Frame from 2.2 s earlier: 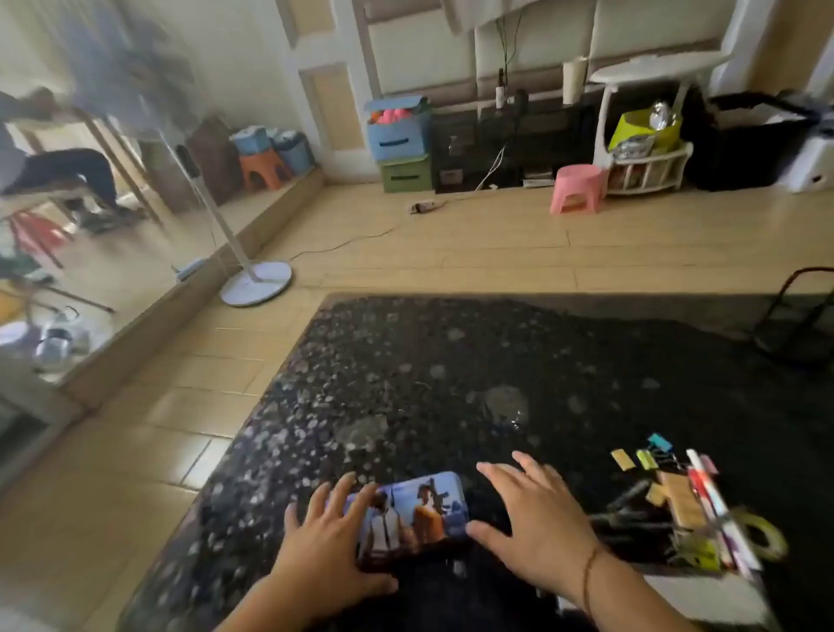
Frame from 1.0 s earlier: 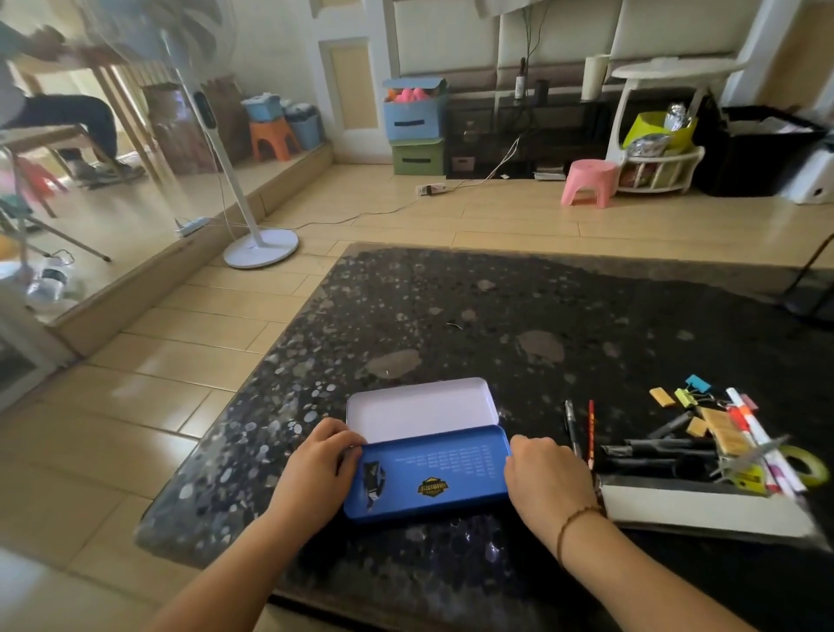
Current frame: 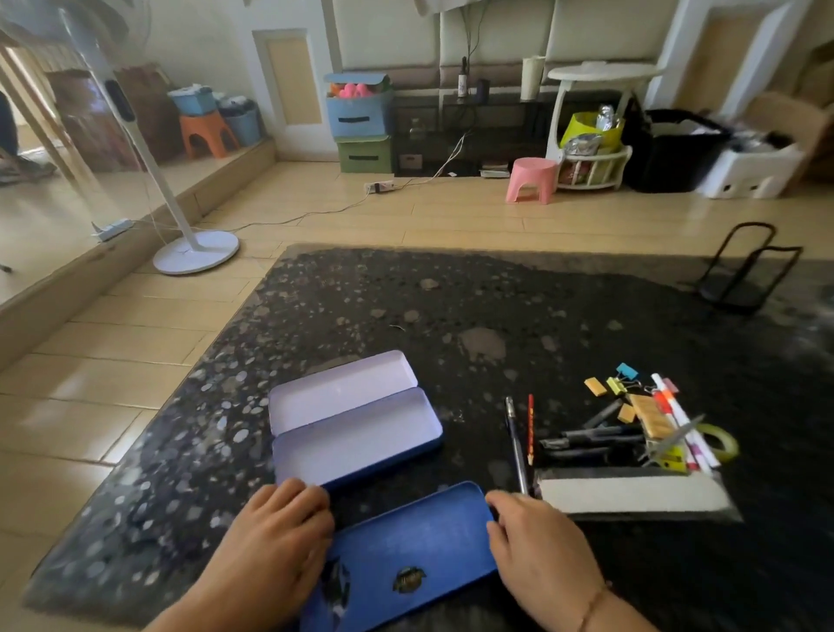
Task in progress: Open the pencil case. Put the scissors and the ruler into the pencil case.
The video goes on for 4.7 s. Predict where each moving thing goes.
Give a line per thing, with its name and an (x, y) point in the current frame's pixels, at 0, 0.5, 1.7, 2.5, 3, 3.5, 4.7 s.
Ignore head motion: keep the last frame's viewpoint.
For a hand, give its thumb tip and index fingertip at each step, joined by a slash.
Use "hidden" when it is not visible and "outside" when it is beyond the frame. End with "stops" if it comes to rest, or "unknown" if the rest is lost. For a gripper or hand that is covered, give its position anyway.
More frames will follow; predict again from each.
blue hinged tin pencil case: (354, 421) (354, 421) (395, 421) (404, 420) stops
black-handled scissors: (667, 443) hidden (472, 405) (359, 447) (383, 447) (383, 447) (393, 451)
green ruler in plastic sleeve with white back: (635, 495) (635, 495) (635, 495) (635, 495) (636, 508) (615, 498) (423, 395)
left hand: (328, 544)/(324, 545) (357, 476)/(358, 476) (350, 473)/(327, 408) (349, 482)/(338, 459) (359, 489)/(351, 469) (350, 475)/(344, 440) (369, 460)/(363, 433)
right hand: (482, 512)/(477, 495) (613, 421)/(599, 411) (493, 413)/(488, 397) (414, 437)/(408, 435) (713, 467)/(702, 455) (647, 455)/(638, 431) (463, 382)/(444, 379)

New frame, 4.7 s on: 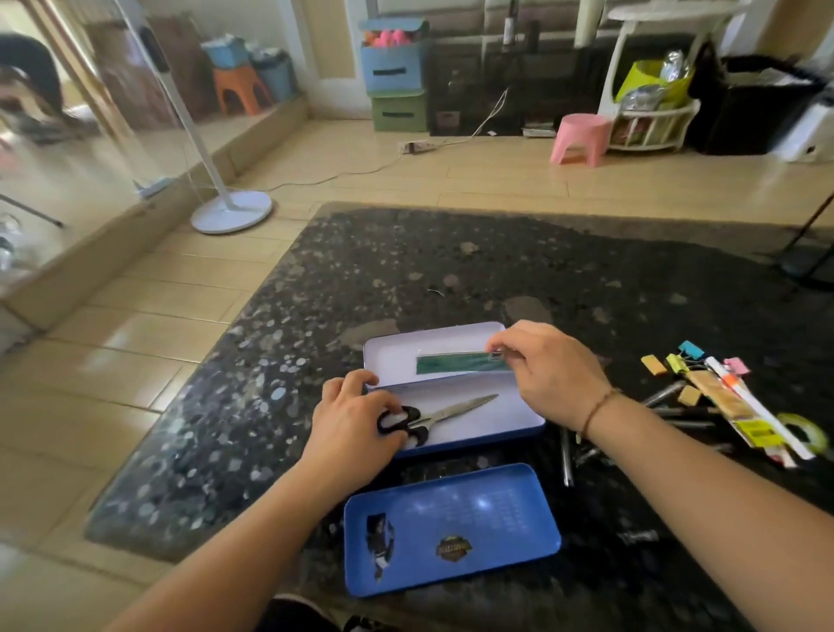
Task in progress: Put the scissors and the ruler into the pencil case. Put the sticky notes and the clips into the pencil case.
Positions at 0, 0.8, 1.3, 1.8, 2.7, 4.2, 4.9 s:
black-handled scissors: (430, 418) (413, 425) (428, 425) (428, 425) (428, 425) (446, 413) (426, 407)
green ruler in plastic sleeve with white back: (467, 362) (428, 403) (451, 400) (445, 400) (489, 393) stops
yellow pack of sticky notes: (734, 408) (734, 408) (734, 408) (734, 408) hidden (613, 373) (467, 423)
left hand: (407, 425)/(401, 398) (405, 435)/(396, 393) (382, 398)/(381, 386) (380, 393)/(382, 388) (458, 439)/(434, 375) (440, 416)/(445, 400) (439, 413)/(440, 393)
right hand: (510, 351)/(489, 347) (448, 379)/(437, 378) (515, 388)/(527, 372) (491, 389)/(497, 376) (706, 420)/(689, 397) (626, 358)/(631, 329) (469, 438)/(475, 423)

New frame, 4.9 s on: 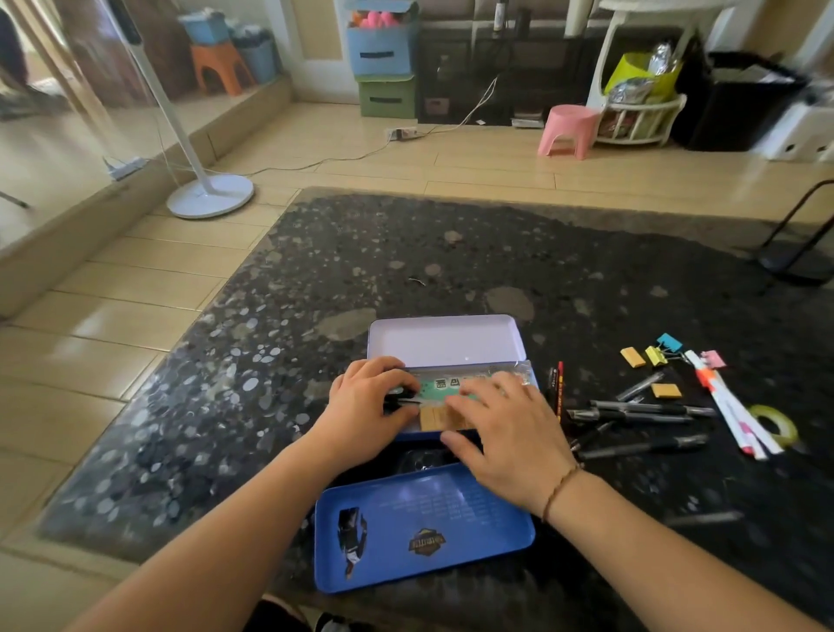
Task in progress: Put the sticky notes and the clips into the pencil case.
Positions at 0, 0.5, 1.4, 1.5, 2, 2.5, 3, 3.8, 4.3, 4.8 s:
yellow pack of sticky notes: (443, 416) (441, 420) (473, 416) stops
bunch of white markers: (731, 405) (731, 405) (766, 399) (763, 396) (759, 406) (772, 399) (444, 398) (424, 366) (446, 366) (460, 377)
left hand: (416, 405)/(418, 385) (423, 401)/(421, 388) (601, 480)/(606, 467) (575, 463)/(581, 453) (504, 434)/(509, 424) (498, 453)/(503, 447) (464, 372)/(478, 386) (405, 372)/(393, 371) (432, 367)/(427, 365) (414, 386)/(415, 369)
right hand: (445, 431)/(453, 415) (451, 448)/(448, 412) (731, 437)/(742, 426) (748, 439)/(745, 422) (786, 446)/(779, 448) (793, 445)/(779, 431) (477, 434)/(456, 418) (470, 380)/(468, 370) (477, 352)/(472, 343) (510, 384)/(519, 378)

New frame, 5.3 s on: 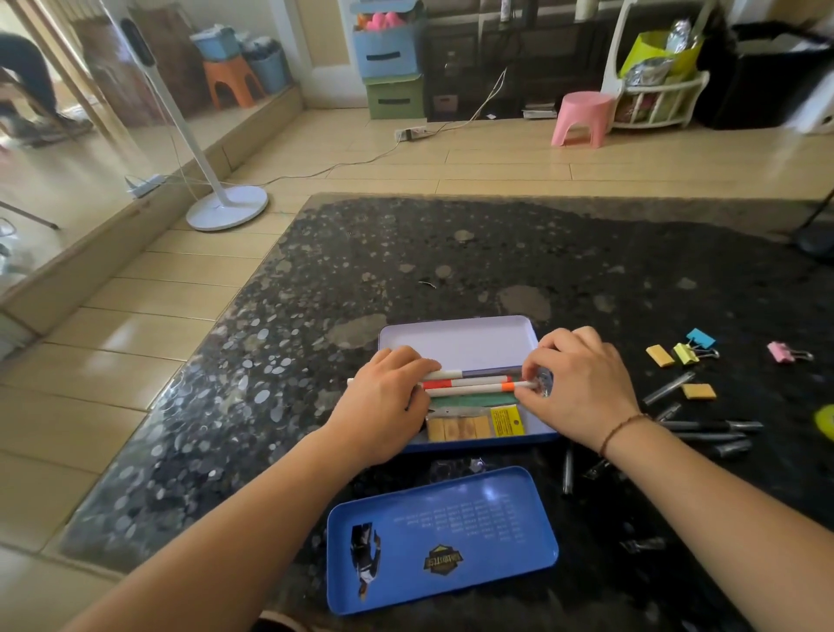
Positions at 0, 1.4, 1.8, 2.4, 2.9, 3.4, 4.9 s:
bunch of white markers: (469, 382) (493, 391) (510, 391) (555, 403) stops
yellow binder clip: (685, 353) (685, 353) (685, 353) (699, 366) (654, 344) (524, 426) (514, 427)
blue binder clip: (701, 337) (701, 337) (701, 337) (701, 337) (701, 337) (701, 337) (663, 361)
left hand: (423, 380)/(441, 361) (444, 404)/(456, 394) (457, 395)/(450, 379) (513, 457)/(510, 368) (521, 459)/(535, 427) (504, 457)/(503, 432) (498, 432)/(504, 412)
right hand: (515, 383)/(526, 374) (522, 396)/(525, 390) (532, 388)/(528, 374) (712, 364)/(681, 355) (654, 346)/(661, 346) (530, 414)/(517, 416) (659, 374)/(653, 354)

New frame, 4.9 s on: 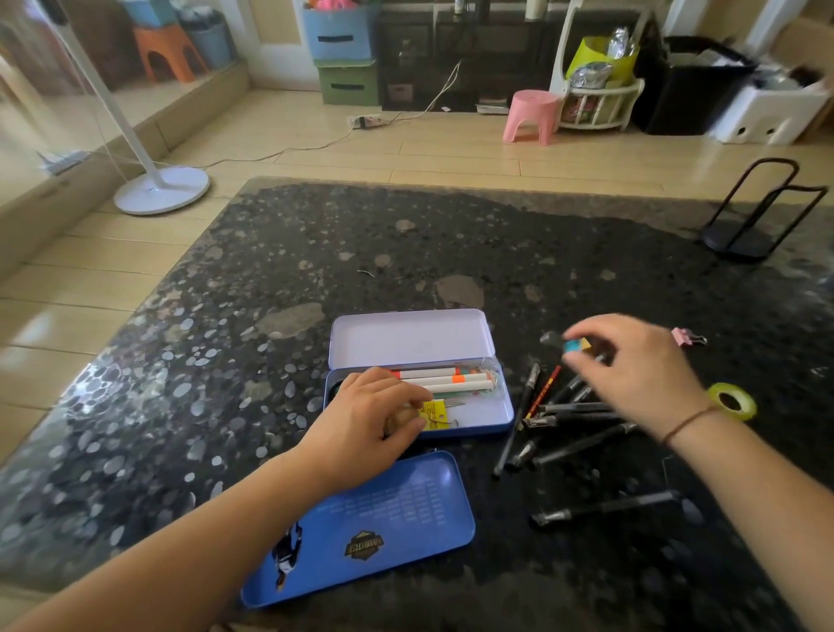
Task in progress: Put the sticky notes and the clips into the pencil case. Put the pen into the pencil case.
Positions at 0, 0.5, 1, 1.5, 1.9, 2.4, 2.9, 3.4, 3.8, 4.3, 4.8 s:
blue hinged tin pencil case: (416, 374) (416, 374) (416, 374) (416, 374) (416, 374) (416, 374) (410, 371) (382, 343) stops
blue inner tray: (362, 529) (362, 529) (362, 529) (362, 529) (362, 529) (362, 529) (362, 529) (361, 518) (373, 507) (402, 500) (426, 474)
blue binder clip: (573, 345) (492, 359) (429, 369) stops
pink binder clip: (683, 336) (683, 336) (682, 336) (598, 345) (531, 353) (446, 363) stops
bunch of black gel pens: (573, 413) (573, 413) (573, 413) (573, 413) (573, 413) (573, 413) (573, 413) (591, 472) (352, 541) (458, 471) (458, 471)
black gel pen: (584, 443) (584, 443) (584, 443) (584, 443) (584, 443) (584, 443) (584, 443) (584, 443) (584, 443) (584, 443) (516, 463)
left hand: (422, 417)/(430, 398) (425, 425)/(431, 406) (450, 443)/(440, 361) (444, 438)/(438, 355) (418, 438)/(414, 358) (392, 446)/(388, 371) (361, 440)/(352, 349) (337, 510)/(329, 394) (338, 575)/(333, 440) (365, 553)/(366, 416) (397, 531)/(383, 405)
right hand: (572, 358)/(566, 339) (454, 419)/(445, 418) (689, 353)/(672, 314) (548, 358)/(535, 347) (466, 405)/(469, 394) (505, 408)/(501, 393) (599, 461)/(583, 406) (622, 454)/(594, 447) (410, 498)/(401, 488) (593, 453)/(559, 416) (595, 426)/(583, 415)

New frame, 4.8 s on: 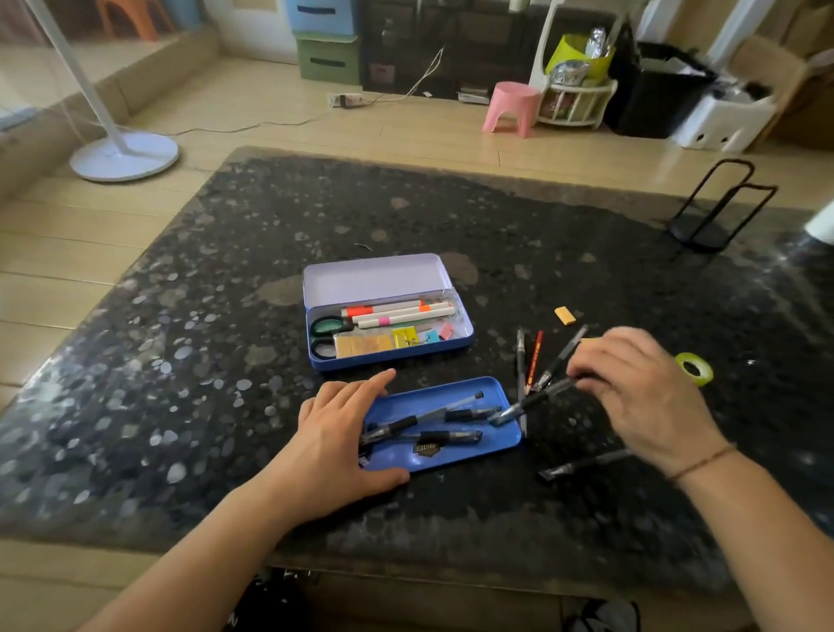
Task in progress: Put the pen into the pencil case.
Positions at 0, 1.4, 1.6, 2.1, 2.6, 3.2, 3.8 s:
blue inner tray: (435, 426) (472, 420) (476, 421) (487, 419) (481, 419) (482, 418) (502, 443)
black gel pen: (537, 397) (466, 413) (466, 413) hidden hidden hidden hidden
black gel pen: (562, 357) (562, 357) (570, 385) (474, 380) (491, 388) stops
black gel pen: (521, 378) (521, 378) (521, 378) (521, 378) (537, 340) (502, 407) (489, 429)
left hand: (410, 476)/(394, 365) (444, 465)/(436, 346) (451, 462)/(442, 346) (460, 467)/(449, 348) (436, 469)/(426, 339) (445, 470)/(443, 342) (429, 416)/(452, 381)
right hand: (584, 384)/(575, 374) (574, 365)/(550, 338) (591, 382)/(584, 370) (497, 362)/(498, 359) (540, 352)/(536, 342) (522, 404)/(513, 385) (537, 398)/(539, 395)

